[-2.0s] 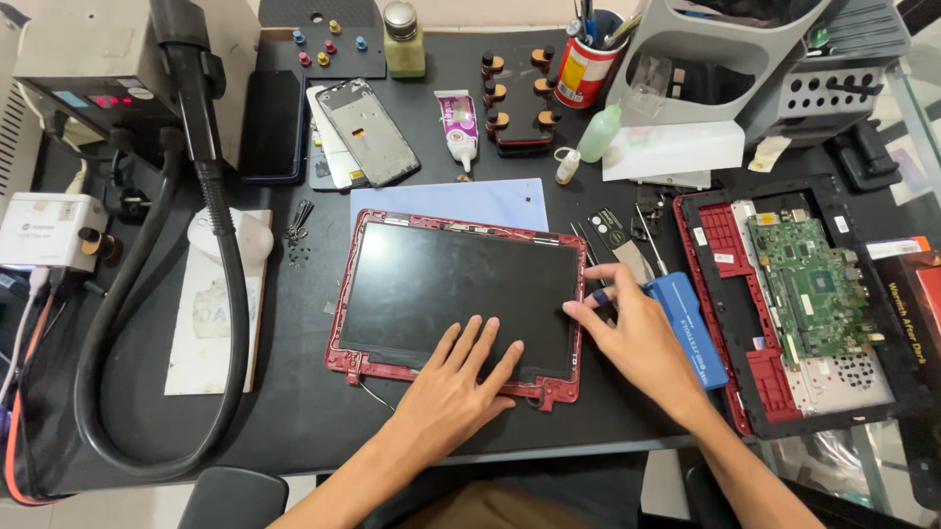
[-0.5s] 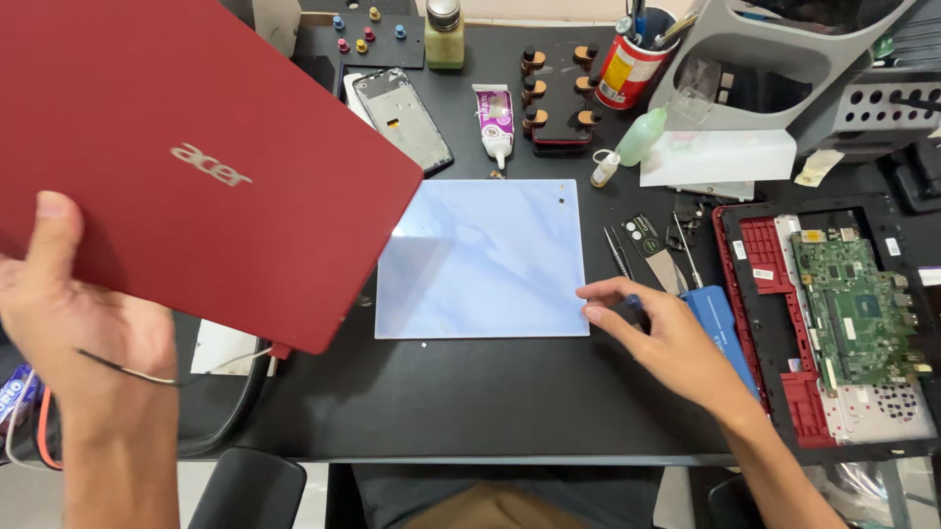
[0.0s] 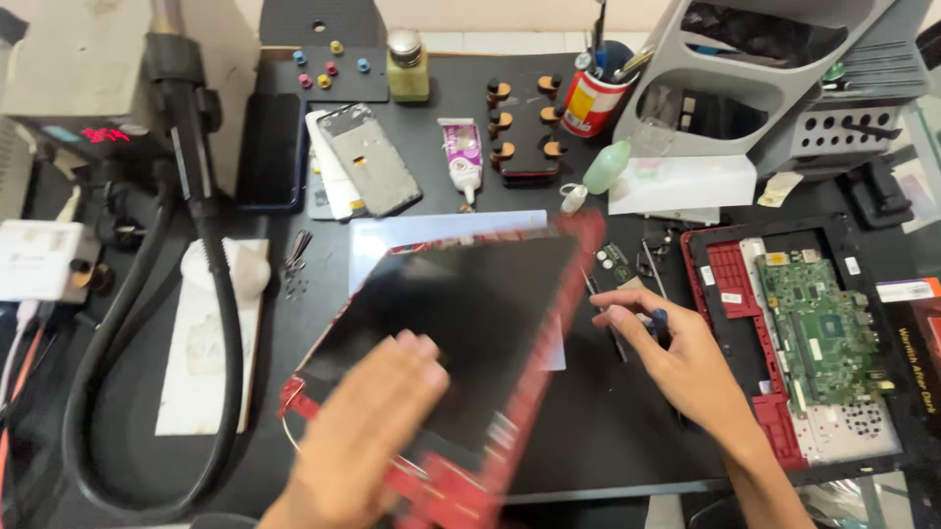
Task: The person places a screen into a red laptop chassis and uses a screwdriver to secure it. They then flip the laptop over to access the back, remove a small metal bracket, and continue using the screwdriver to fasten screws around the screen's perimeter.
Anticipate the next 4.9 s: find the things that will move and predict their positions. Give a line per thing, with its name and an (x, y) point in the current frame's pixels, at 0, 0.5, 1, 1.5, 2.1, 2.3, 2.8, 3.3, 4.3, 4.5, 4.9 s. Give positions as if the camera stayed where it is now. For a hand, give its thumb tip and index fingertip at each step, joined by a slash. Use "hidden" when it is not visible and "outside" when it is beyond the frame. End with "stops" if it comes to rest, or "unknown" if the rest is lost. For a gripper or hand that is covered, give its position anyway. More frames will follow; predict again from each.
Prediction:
red laptop lid with screen: (448, 353) (454, 344) (441, 332) (444, 327) (451, 315) (445, 322) (440, 327) (446, 327) (446, 371) (458, 357) (524, 389)
slim dark blue screwdriver: (660, 328) (614, 296) (578, 287) (581, 291) (583, 300) (580, 316) (579, 331) (594, 331) (608, 339) (606, 306) (690, 313)
pale blue marbled mat: (441, 232) (441, 232) (441, 232) (441, 232) (453, 228) (459, 241) (467, 241) (454, 257) stops
left hand: (413, 447)/(416, 364) (492, 419)/(504, 389) (489, 415)/(497, 381) (487, 401)/(503, 364) (543, 258)/(515, 202) (546, 275)/(523, 224) (524, 304)/(508, 244) (364, 287)/(344, 256) (328, 344)/(329, 323) (341, 347)/(336, 319) (397, 405)/(376, 371)
right hand: (612, 315)/(597, 306) (593, 290)/(589, 265) (556, 286)/(566, 259) (553, 292)/(561, 270) (556, 299)/(572, 261) (552, 317)/(569, 275) (551, 333)/(568, 288) (562, 340)/(572, 301) (573, 336)/(563, 334) (568, 306)/(561, 299) (640, 324)/(634, 314)

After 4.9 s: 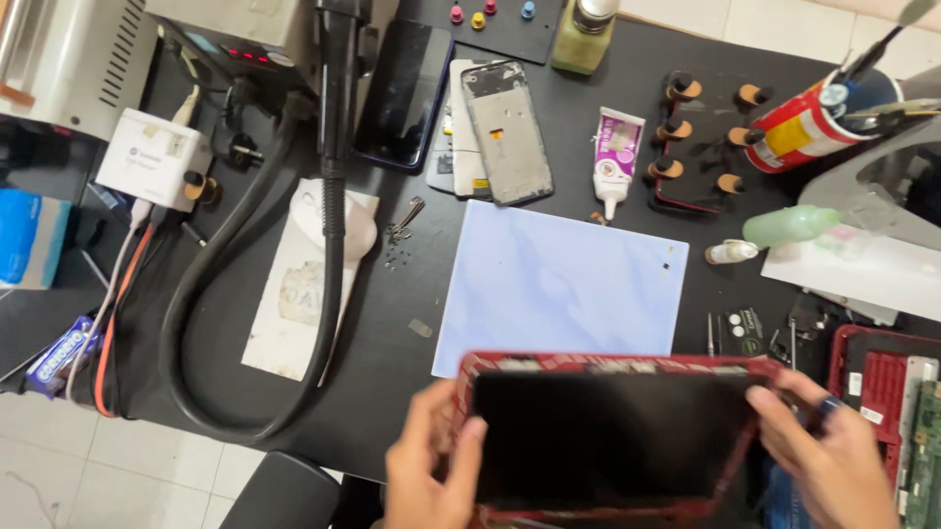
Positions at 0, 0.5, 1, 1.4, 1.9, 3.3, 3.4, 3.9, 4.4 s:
red laptop lid with screen: (610, 438) (621, 407) (626, 399) (580, 373) (224, 380) (383, 402) (405, 403) (529, 391) (538, 370)
slim dark blue screwdriver: (826, 411) (913, 443) (927, 442) (940, 441) (552, 423) (732, 273) (739, 273) (750, 383) (725, 412)
left hand: (477, 423)/(461, 377) (467, 383)/(461, 332) (417, 368)/(425, 341) (390, 344)/(388, 300) (59, 352)/(70, 318) (248, 352)/(250, 321) (270, 349)/(275, 315) (413, 331)/(419, 308) (448, 306)/(440, 282)
right hand: (756, 399)/(749, 382) (823, 411)/(825, 398) (910, 476)/(931, 459) (831, 405)/(848, 384) (518, 427)/(488, 391) (695, 276)/(702, 269) (701, 274)/(708, 270) (713, 375)/(726, 352) (689, 403)/(712, 374)

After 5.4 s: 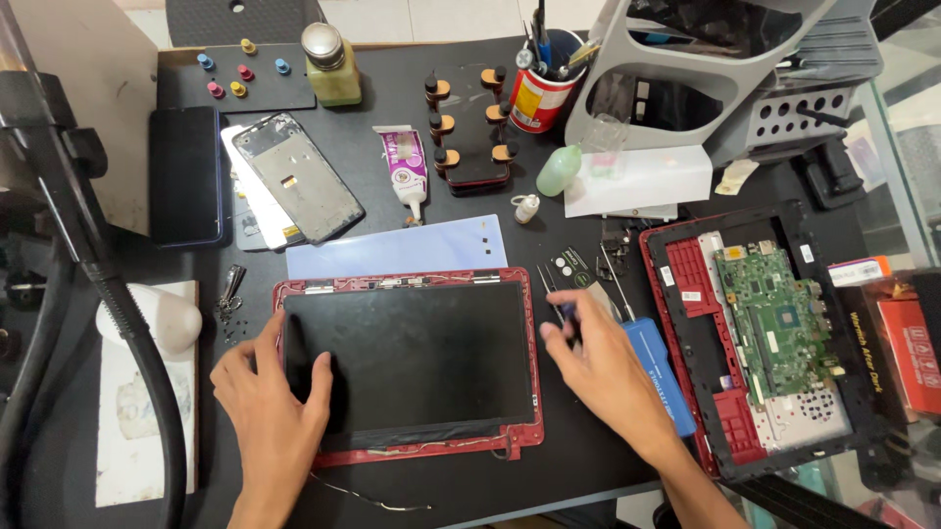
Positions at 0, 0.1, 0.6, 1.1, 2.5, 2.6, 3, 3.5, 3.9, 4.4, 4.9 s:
slim dark blue screwdriver: (569, 317) (573, 315) (549, 305) (561, 349) stops
small metal hinge bracket: hidden hidden hidden hidden hidden hidden hidden hidden hidden (646, 239) (648, 400)
folded white paper: (640, 179) (640, 179) (640, 179) (640, 179) (640, 179) (640, 179) (640, 179) (649, 150) (635, 143) stops
left hand: (326, 360)/(281, 315) (340, 361)/(295, 314) (409, 356)/(393, 314) (325, 386)/(257, 339) (702, 416)/(716, 384) (715, 426)/(728, 393) (688, 342)/(694, 322) (629, 248)/(636, 237) (634, 247)/(629, 229) (656, 249)/(633, 228) (630, 413)/(641, 391)
right hand: (544, 331)/(553, 301) (556, 326)/(558, 291) (548, 323)/(559, 271) (607, 397)/(608, 364) (748, 377)/(855, 329) (751, 374)/(854, 328) (748, 370)/(845, 328) (678, 411)/(716, 363) (668, 409)/(703, 361) (668, 411)/(703, 361) (661, 411)/(656, 373)

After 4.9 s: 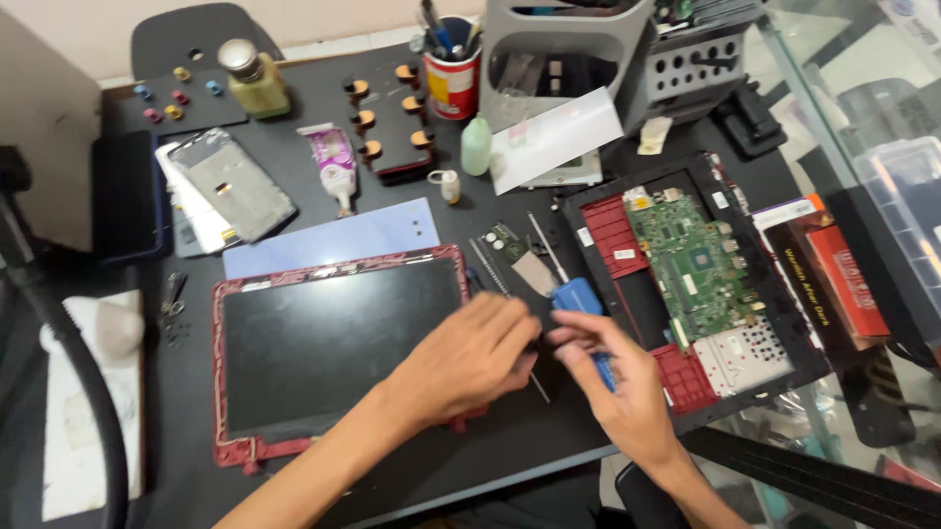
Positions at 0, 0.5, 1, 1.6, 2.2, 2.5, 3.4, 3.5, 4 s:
small metal hinge bracket: (538, 341) (422, 393) (414, 391) (421, 397) (432, 415) (397, 426) (214, 481) (212, 477) (223, 466)
left hand: (527, 357)/(527, 332) (418, 406)/(400, 389) (411, 398)/(385, 404) (422, 413)/(400, 410) (419, 439)/(415, 436) (382, 434)/(376, 431) (218, 499)/(182, 457) (217, 501)/(185, 453) (222, 497)/(216, 448)
right hand: (563, 355)/(556, 322) (447, 396)/(439, 387) (437, 393)/(432, 386) (448, 388)/(444, 386) (447, 387)/(449, 400) (418, 430)/(416, 395) (242, 490)/(232, 480) (239, 488)/(229, 477) (239, 483)/(232, 471)

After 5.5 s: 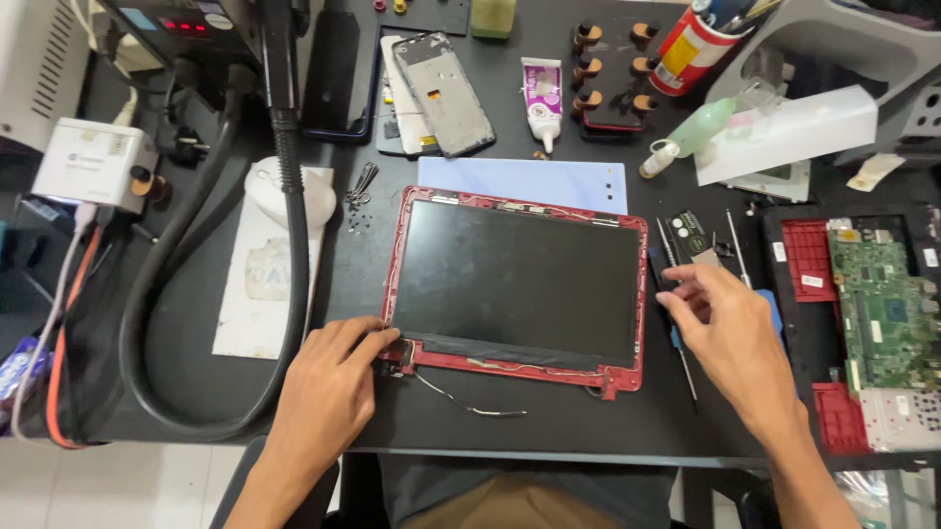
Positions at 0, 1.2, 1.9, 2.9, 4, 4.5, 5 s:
red laptop lid with screen: (519, 287) (519, 287) (519, 287) (519, 287) (514, 268) stops
slim dark blue screwdriver: (665, 291) (428, 186) (449, 179) (482, 201) (417, 297) (386, 315) (369, 340)
left hand: (362, 368)/(389, 331) (318, 249)/(306, 251) (339, 262)/(330, 243) (345, 262)/(363, 258) (383, 292)/(370, 257) (383, 309)/(377, 257) (389, 314)/(380, 266)
right hand: (667, 296)/(674, 272) (425, 198)/(432, 170) (451, 187)/(459, 162) (499, 205)/(509, 177) (441, 306)/(443, 270) (406, 332)/(393, 304) (379, 367)/(375, 333)

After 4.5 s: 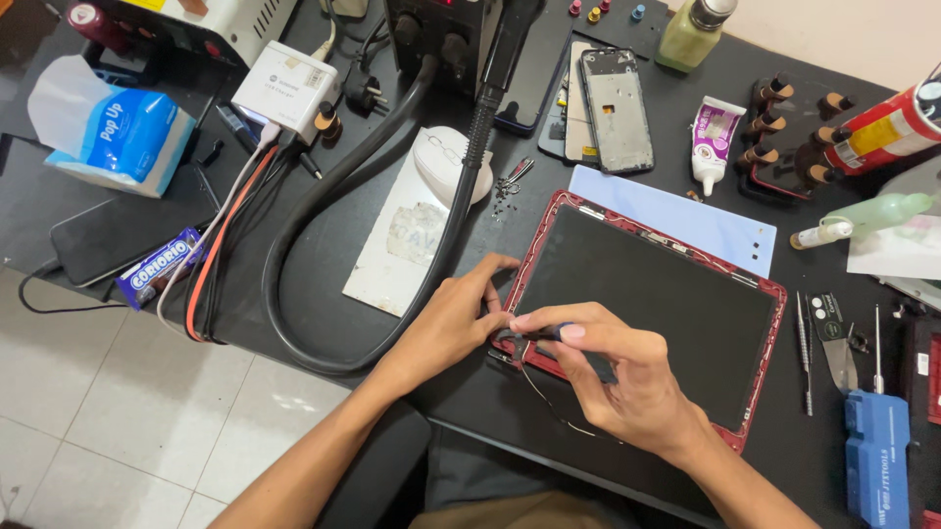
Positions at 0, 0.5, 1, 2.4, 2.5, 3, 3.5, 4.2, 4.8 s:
red laptop lid with screen: (644, 314) (642, 319) (644, 324) (624, 321) (620, 321) (634, 327) stops
slim dark blue screwdriver: (547, 334) (536, 355) (532, 357) (928, 368) outside (917, 377) outside outside (849, 405)
small metal hinge bracket: hidden hidden hidden hidden hidden hidden hidden (912, 412) (830, 416)
chunky blue electric tool: (878, 461) (878, 461) (878, 461) (878, 461) (878, 461) (878, 461) (940, 462) outside outside
left hand: (509, 317)/(517, 265) (513, 323)/(515, 275) (510, 325)/(516, 272) (520, 313)/(508, 267) (523, 308)/(507, 260) (706, 366)/(711, 326) (868, 377)/(884, 353) (877, 405)/(901, 393) (793, 448)/(837, 420)
right hand: (553, 353)/(571, 329) (531, 383)/(555, 353) (534, 390)/(560, 360) (916, 364)/outside outside (878, 388)/(909, 383) (889, 450)/outside outside (837, 390)/(815, 403)

